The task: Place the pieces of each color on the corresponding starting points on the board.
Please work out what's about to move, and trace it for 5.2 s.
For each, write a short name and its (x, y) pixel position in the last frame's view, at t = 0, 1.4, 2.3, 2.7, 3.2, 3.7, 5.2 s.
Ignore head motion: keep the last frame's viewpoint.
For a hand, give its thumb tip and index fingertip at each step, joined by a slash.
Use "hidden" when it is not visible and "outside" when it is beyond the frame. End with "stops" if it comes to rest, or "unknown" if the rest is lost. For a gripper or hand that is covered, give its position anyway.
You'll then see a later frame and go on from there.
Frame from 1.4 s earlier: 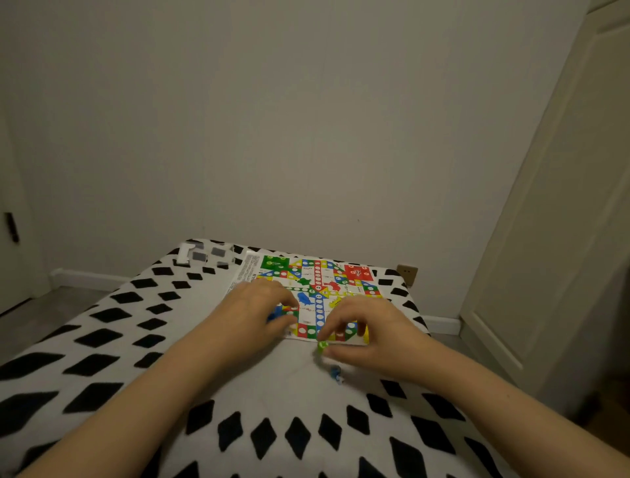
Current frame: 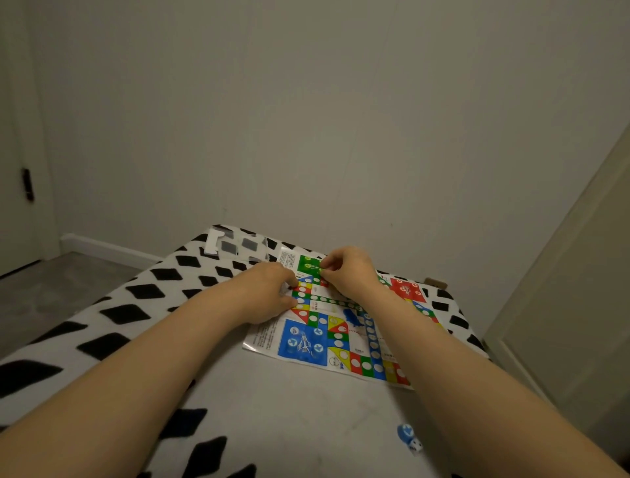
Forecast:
blue game piece: (406, 432) (406, 432) (293, 317) (290, 323) stops
small white die: (415, 445) hidden (377, 377) (363, 360) (365, 362) (376, 347) (362, 304)
left hand: (303, 298)/(304, 276) (400, 412)/(414, 394) (299, 317)/(303, 309) (294, 322)/(299, 314) (298, 323)/(305, 316) (291, 307)/(303, 288) (293, 303)/(299, 292)
right hand: (323, 267)/(320, 263) (401, 449)/(414, 431) (377, 378)/(375, 377) (361, 361)/(360, 356) (364, 364)/(364, 360) (376, 354)/(376, 348) (364, 303)/(362, 297)

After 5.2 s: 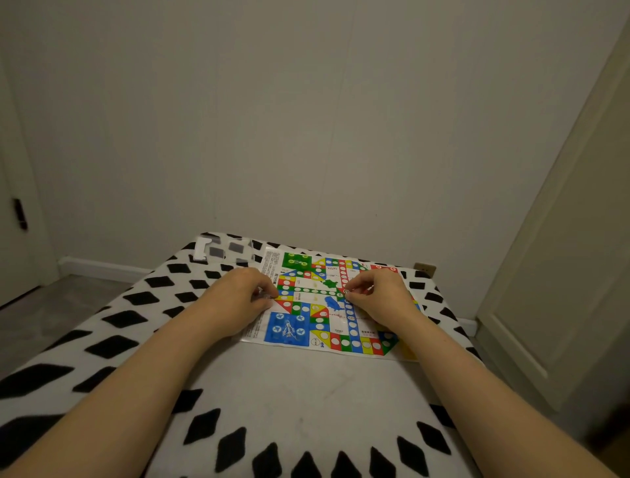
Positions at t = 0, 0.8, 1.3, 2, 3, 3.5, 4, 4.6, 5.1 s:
small white die: (344, 291) (346, 309) stops
left hand: (277, 295)/(282, 286) (263, 295)/(268, 284) (260, 331)/(264, 306) (259, 331)/(262, 311) (250, 348)/(252, 322) (236, 360)/(242, 332) (219, 377)/(227, 344) (208, 388)/(219, 353) (215, 375)/(223, 349)
right hand: (344, 289)/(342, 285) (444, 332)/(436, 316) (441, 360)/(431, 351) (427, 369)/(422, 359) (434, 392)/(425, 369) (440, 406)/(428, 382) (441, 422)/(426, 396) (443, 433)/(426, 407) (437, 403)/(430, 373)

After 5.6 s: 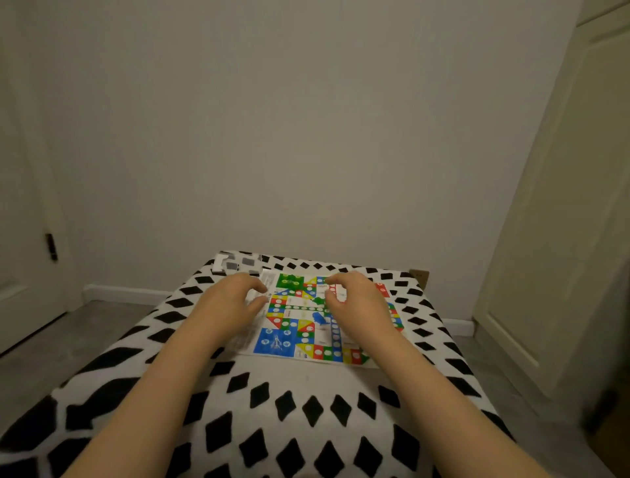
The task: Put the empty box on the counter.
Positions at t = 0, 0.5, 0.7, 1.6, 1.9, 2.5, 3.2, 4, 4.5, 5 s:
clear plastic box: (238, 263) (238, 263) (238, 263) (243, 237) (282, 232) (348, 248) (345, 261) (341, 265) (344, 260) (342, 215)
left hand: (268, 293)/(268, 282) (236, 253)/(235, 249) (229, 254)/(226, 256) (222, 237)/(226, 229) (268, 233)/(269, 223) (330, 233)/(339, 232) (331, 252)/(336, 247) (326, 253)/(332, 252) (331, 257)/(330, 248) (329, 210)/(326, 211)
right hand: (326, 285)/(326, 273) (280, 253)/(279, 249) (267, 256)/(264, 251) (265, 239)/(263, 226) (291, 235)/(296, 216) (356, 245)/(353, 242) (352, 257)/(354, 246) (348, 259)/(348, 248) (353, 257)/(353, 251) (354, 211)/(353, 211)

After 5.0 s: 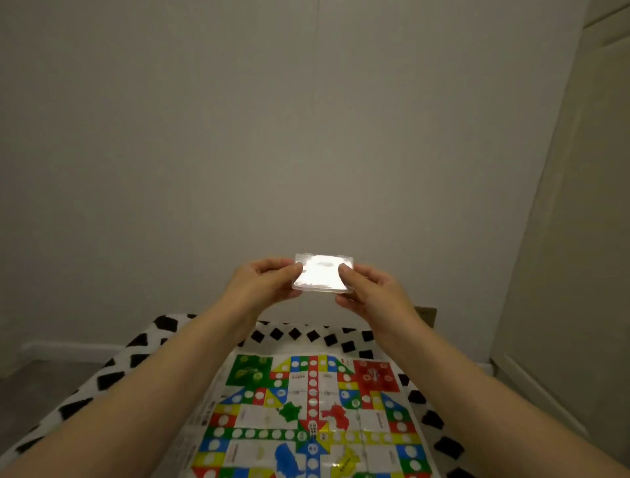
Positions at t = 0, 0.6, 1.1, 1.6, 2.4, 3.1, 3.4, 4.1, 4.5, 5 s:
clear plastic box: (323, 273) (314, 229) (332, 134) outside outside hidden hidden outside outside outside
left hand: (304, 266)/(301, 264) (298, 227)/(298, 228) (314, 137)/(314, 140) outside outside outside outside outside outside outside
right hand: (341, 265)/(339, 264) (325, 227)/(324, 228) (343, 136)/(341, 141) outside outside unknown

